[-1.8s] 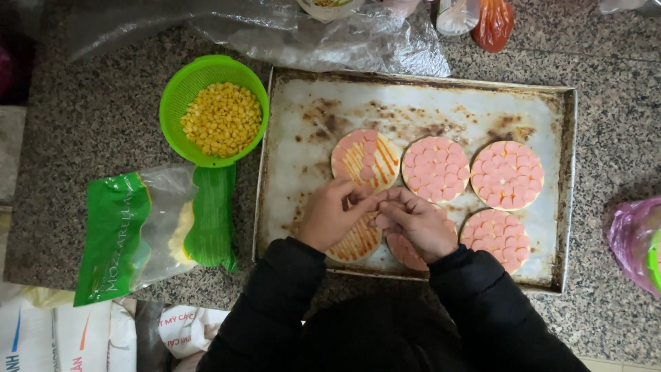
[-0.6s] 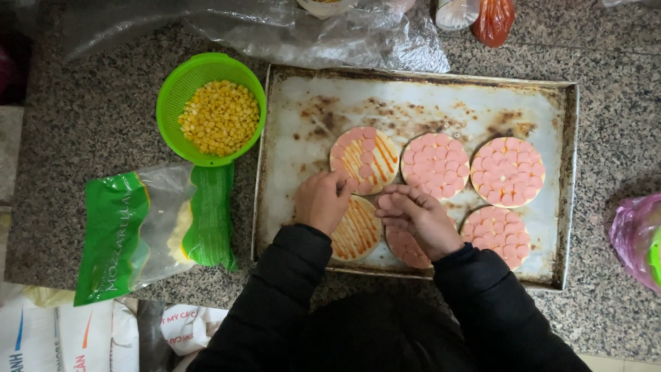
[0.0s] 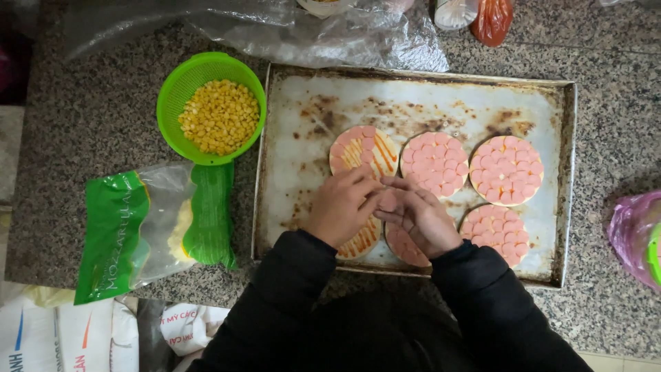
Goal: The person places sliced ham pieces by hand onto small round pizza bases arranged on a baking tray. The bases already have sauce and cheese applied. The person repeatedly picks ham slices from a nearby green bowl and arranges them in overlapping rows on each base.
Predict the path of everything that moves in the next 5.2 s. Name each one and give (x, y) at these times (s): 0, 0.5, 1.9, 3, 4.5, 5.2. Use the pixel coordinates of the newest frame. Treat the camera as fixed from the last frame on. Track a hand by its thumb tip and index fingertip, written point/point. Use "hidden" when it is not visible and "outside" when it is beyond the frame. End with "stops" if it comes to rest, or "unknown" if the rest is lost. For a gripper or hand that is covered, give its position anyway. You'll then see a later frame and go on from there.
left hand: (382, 197)/(381, 191) (345, 167)/(340, 172) (386, 177)/(379, 178) (357, 161)/(352, 165) (382, 189)/(383, 189) (357, 171)/(346, 173)

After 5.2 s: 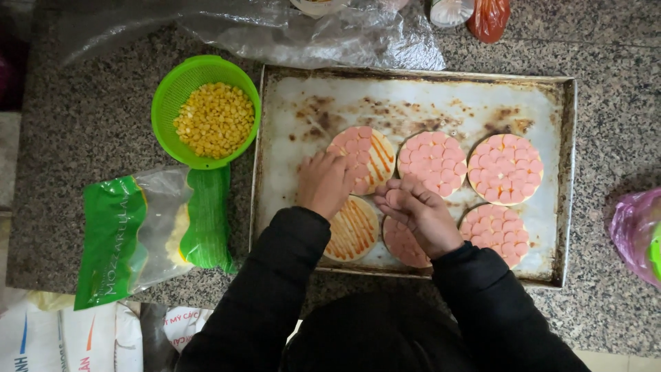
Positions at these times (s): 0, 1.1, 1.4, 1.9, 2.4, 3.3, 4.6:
left hand: (354, 173)/(343, 175) (388, 197)/(387, 188) (391, 198)/(384, 193) (390, 197)/(386, 198) (331, 157)/(325, 156) (342, 152)/(332, 158) (345, 166)/(337, 168)
right hand: (394, 196)/(387, 183) (399, 184)/(395, 189) (397, 181)/(389, 189) (396, 184)/(390, 194) (403, 178)/(391, 187) (394, 183)/(390, 186) (393, 190)/(388, 185)

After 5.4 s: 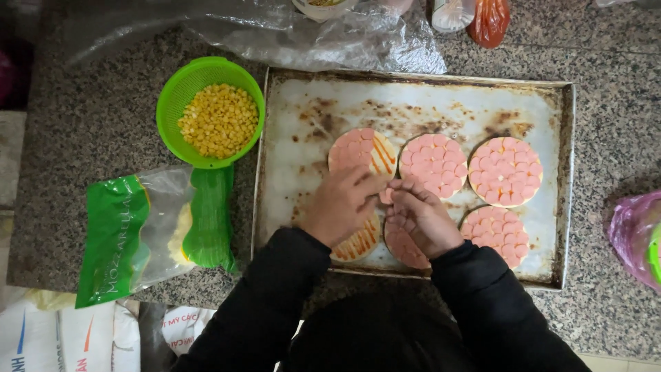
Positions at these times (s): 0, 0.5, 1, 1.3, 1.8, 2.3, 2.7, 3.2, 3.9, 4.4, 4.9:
handful of pink ham slices: (390, 196) (392, 206) (413, 210) (417, 190) (421, 185) (420, 185) (417, 185) (419, 191) (421, 191) (420, 189) (412, 194)
left hand: (379, 199)/(380, 188) (375, 194)/(377, 197) (381, 182)/(374, 177) (379, 148)/(376, 143) (381, 135)/(368, 139) (374, 134)/(361, 138) (395, 156)/(387, 158) (383, 157)/(379, 157) (387, 146)/(378, 152) (394, 144)/(381, 148) (414, 178)/(403, 181)
right hand: (394, 194)/(389, 185) (390, 195)/(383, 197) (414, 197)/(406, 203) (419, 175)/(411, 189) (422, 176)/(420, 184) (422, 175)/(420, 184) (419, 175)/(415, 182) (423, 178)/(424, 180) (423, 180)/(422, 184) (425, 180)/(418, 183) (415, 185)/(412, 185)

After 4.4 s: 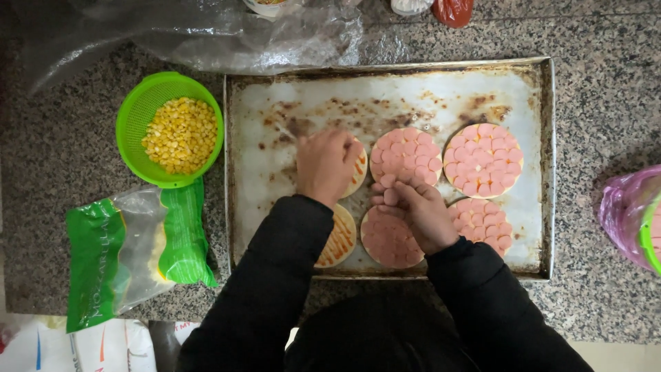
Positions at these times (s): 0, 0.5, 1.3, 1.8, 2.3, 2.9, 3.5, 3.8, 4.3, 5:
handful of pink ham slices: (390, 191) (384, 196) (390, 197) (391, 196) (390, 199) (387, 198) (381, 202) (381, 200) (379, 204) (389, 199)
left hand: (360, 146)/(348, 151) (380, 183)/(370, 186) (359, 157)/(350, 159) (359, 154)/(347, 163) (384, 202)/(386, 189) (387, 198)/(377, 197) (374, 201)/(365, 203) (373, 202)/(368, 204) (370, 202)/(368, 200) (344, 178)/(337, 183)
right hand: (395, 182)/(388, 185) (386, 187)/(384, 187) (389, 193)/(386, 180) (391, 188)/(388, 182) (391, 187)/(385, 175) (391, 183)/(379, 175) (382, 193)/(380, 199) (385, 191)/(384, 198) (380, 192)/(379, 204) (394, 186)/(393, 199)

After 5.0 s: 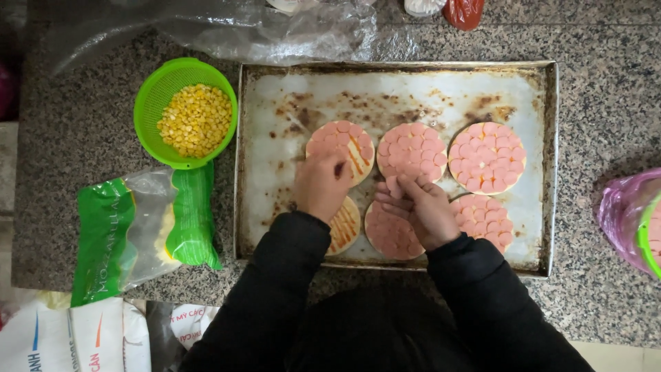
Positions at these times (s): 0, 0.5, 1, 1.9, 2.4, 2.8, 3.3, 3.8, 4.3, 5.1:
left hand: (352, 167)/(344, 172) (364, 162)/(355, 169) (368, 159)/(353, 169) (363, 175)/(351, 180) (356, 173)/(344, 180) (347, 174)/(345, 172) (359, 181)/(362, 177) (364, 172)/(359, 173) (362, 141)/(356, 141) (330, 138)/(324, 144)
right hand: (400, 174)/(399, 187) (403, 173)/(404, 186) (399, 177)/(399, 186) (394, 188)/(394, 176) (393, 184)/(392, 180) (392, 184)/(393, 183) (388, 187)/(390, 183) (383, 187)/(379, 183) (387, 183)/(381, 182) (391, 183)/(383, 183)

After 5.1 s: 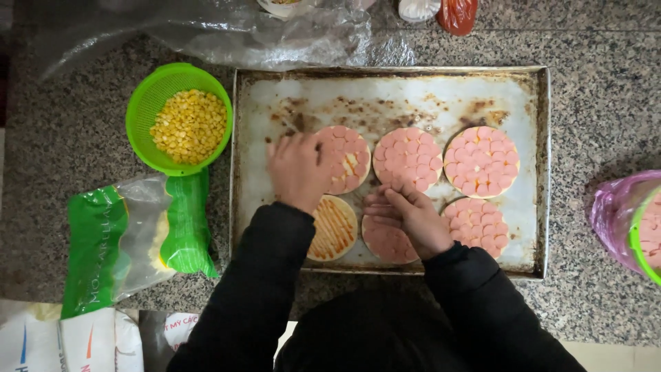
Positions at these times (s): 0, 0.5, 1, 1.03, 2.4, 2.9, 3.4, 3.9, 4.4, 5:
small bunch of pink ham slices: hidden hidden hidden hidden (628, 228) outside (553, 254) (430, 241) (408, 224) (406, 217)
left hand: (326, 146)/(319, 153) (312, 189)/(303, 193) (383, 210)/(381, 199) (388, 211)/(385, 198) (593, 267)/(591, 256) (602, 270)/(595, 260) (595, 276)/(590, 256) (423, 240)/(411, 237) (330, 191)/(325, 190) (330, 180)/(320, 185)
right hand: (387, 190)/(379, 190) (395, 212)/(385, 208) (493, 265)/(481, 262) (504, 267)/(492, 263) (622, 240)/(614, 220) (656, 245)/outside (549, 269)/(550, 239) (424, 251)/(421, 226) (399, 235)/(398, 220) (399, 225)/(398, 213)

